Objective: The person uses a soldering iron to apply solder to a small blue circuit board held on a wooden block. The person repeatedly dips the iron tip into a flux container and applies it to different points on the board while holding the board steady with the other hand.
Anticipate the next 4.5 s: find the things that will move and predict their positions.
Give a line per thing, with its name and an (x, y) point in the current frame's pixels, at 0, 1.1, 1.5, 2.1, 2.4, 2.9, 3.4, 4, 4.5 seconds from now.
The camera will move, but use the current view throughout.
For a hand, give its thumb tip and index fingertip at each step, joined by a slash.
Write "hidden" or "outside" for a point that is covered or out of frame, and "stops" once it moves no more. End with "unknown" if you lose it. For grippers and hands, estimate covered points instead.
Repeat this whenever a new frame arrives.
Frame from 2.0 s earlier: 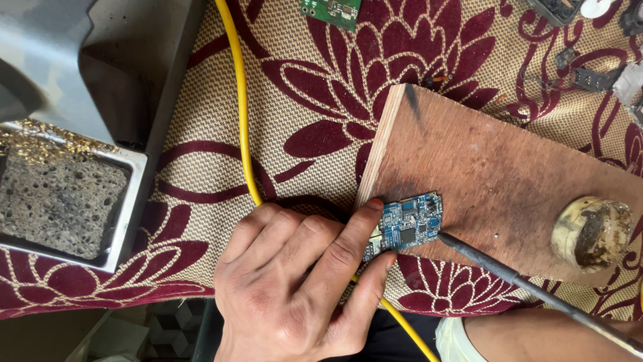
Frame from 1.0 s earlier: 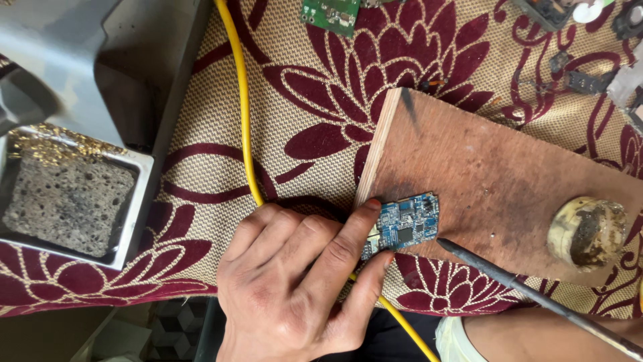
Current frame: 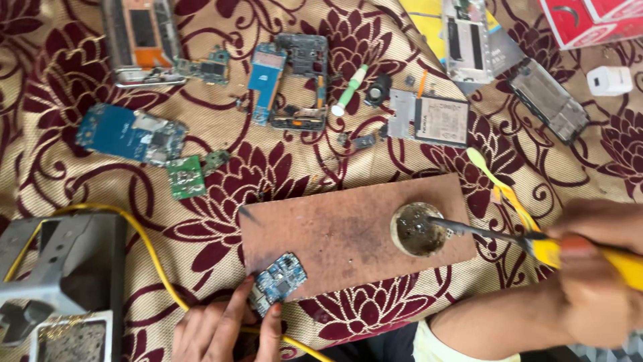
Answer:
yellow soldering iron: hidden (507, 225) (509, 221) (506, 218) (504, 220) (537, 262) (445, 289) (546, 250) (552, 252)

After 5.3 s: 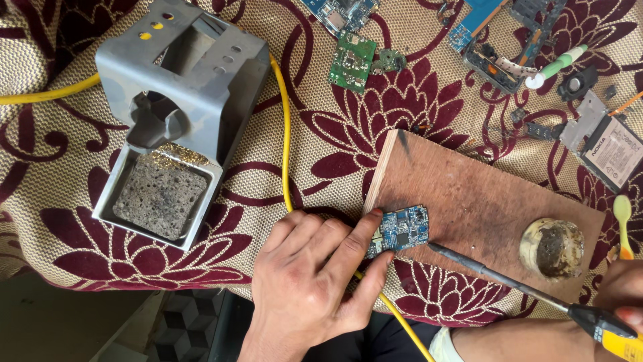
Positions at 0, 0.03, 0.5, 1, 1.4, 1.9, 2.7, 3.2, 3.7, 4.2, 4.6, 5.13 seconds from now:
yellow soldering iron: (599, 325) (601, 326) (602, 328) (608, 329) (611, 326) (612, 327) (615, 329) (613, 330) (616, 330) (619, 331) (615, 329) (603, 316)
small blue circuit board: (400, 230) (400, 230) (398, 232) (398, 230) (397, 231) (398, 231) (397, 230) (397, 229) (397, 230) (398, 231) (396, 231) (404, 243)
right hand: (611, 308)/(595, 303) (611, 308)/(595, 303) (613, 311)/(599, 305) (603, 311)/(592, 305) (599, 311)/(589, 305) (597, 310)/(588, 303) (599, 312)/(591, 302) (599, 311)/(592, 300) (598, 310)/(591, 298) (599, 310)/(593, 297) (596, 310)/(591, 296) (594, 304)/(592, 282)

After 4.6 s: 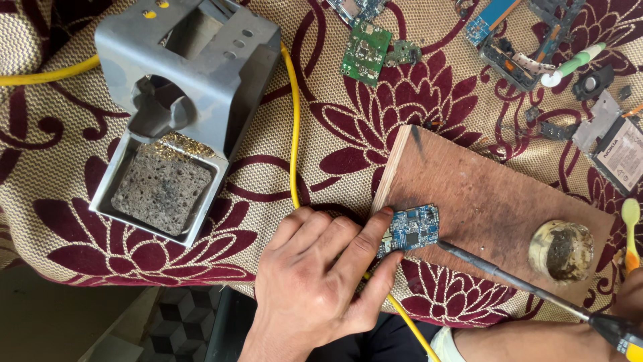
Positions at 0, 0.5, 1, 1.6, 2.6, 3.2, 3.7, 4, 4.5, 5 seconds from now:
yellow soldering iron: (616, 331) (609, 320) (584, 361) outside outside outside (599, 320) (596, 322) (599, 325) (594, 324)
small blue circuit board: (410, 229) (419, 243) (417, 276) (413, 260) (424, 246) (436, 250) (436, 246) (435, 244) (433, 245) (429, 240)
left hand: (393, 257)/(383, 214) (401, 270)/(391, 226) (402, 300)/(394, 254) (395, 284)/(388, 237) (401, 268)/(395, 237) (409, 269)/(407, 243) (414, 267)/(404, 240) (413, 268)/(403, 238) (412, 268)/(402, 238) (411, 266)/(396, 235)
right hand: (598, 312)/(593, 297) (602, 307)/(599, 284) outside/(607, 352) outside outside outside outside/(617, 299) outside/(626, 298) outside/(620, 299) outside/(613, 297)

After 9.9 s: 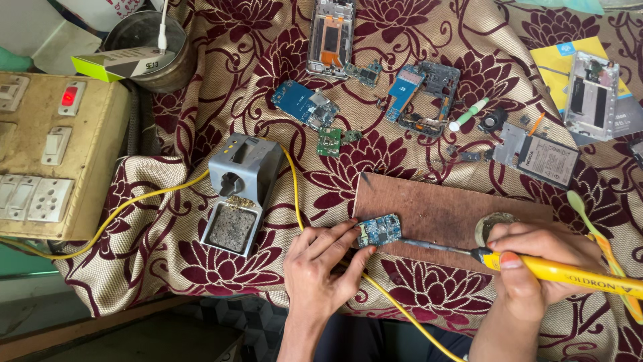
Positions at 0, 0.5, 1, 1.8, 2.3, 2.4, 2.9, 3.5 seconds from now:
yellow soldering iron: (489, 258) (521, 268) (621, 306) (641, 328) (611, 281) (613, 277) (609, 257) (586, 254)
left hand: (371, 250)/(357, 232) (372, 249)/(358, 231) (366, 249)/(354, 230) (357, 254)/(346, 231) (361, 253)/(351, 233) (363, 251)/(352, 231) (366, 245)/(356, 225) (366, 246)/(356, 227)
right hand: (520, 262)/(509, 251) (553, 274)/(553, 258) (640, 312)/outside outside (608, 312)/(627, 277) (627, 301)/(641, 272) outside/(636, 248) (608, 244)/(614, 252)

